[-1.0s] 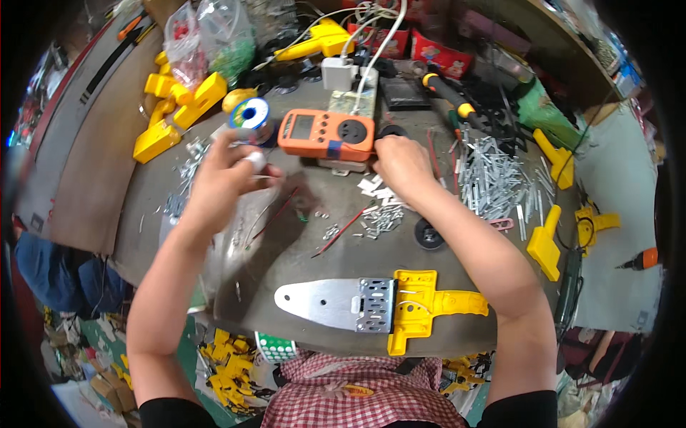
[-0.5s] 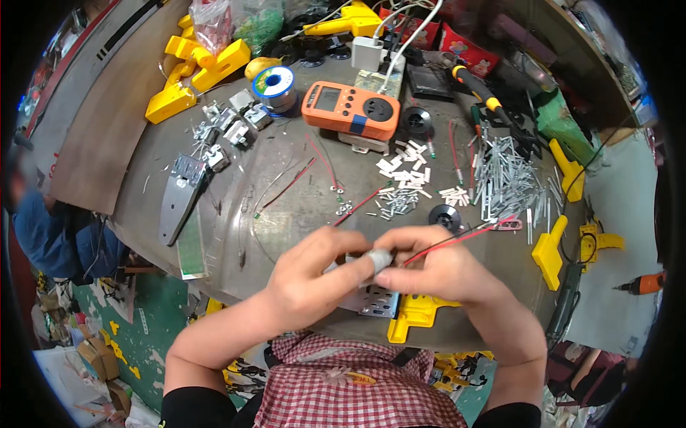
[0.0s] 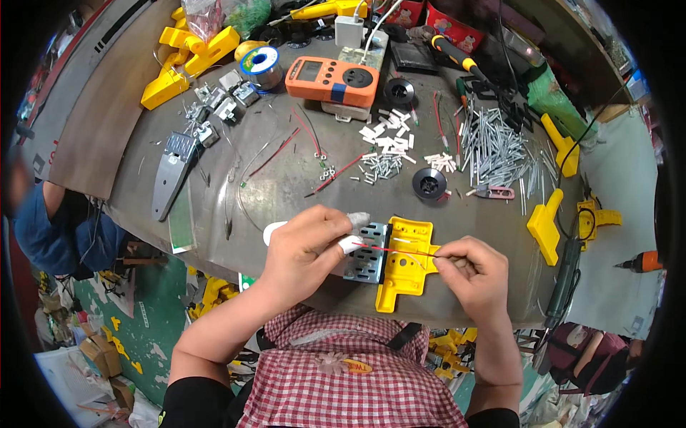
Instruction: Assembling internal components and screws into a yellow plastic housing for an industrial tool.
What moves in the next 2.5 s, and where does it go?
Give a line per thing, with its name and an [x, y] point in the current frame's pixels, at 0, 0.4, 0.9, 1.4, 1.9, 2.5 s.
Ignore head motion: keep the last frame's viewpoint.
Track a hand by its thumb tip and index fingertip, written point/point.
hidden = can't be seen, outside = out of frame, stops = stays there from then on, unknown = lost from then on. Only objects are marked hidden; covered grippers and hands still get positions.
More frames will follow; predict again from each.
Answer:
thin red and black wire lead: [399, 251] [409, 254] [411, 255] [418, 255] [401, 254] [402, 262]
left hand: [348, 245]/[360, 219] [346, 249]/[363, 225] [354, 257]/[365, 239] [366, 260]/[374, 240] [363, 262]/[375, 243] [359, 263]/[367, 240]
right hand: [438, 264]/[439, 257] [448, 270]/[452, 265] [453, 266]/[456, 261] [445, 266]/[451, 261] [419, 269]/[418, 253] [401, 270]/[406, 258]

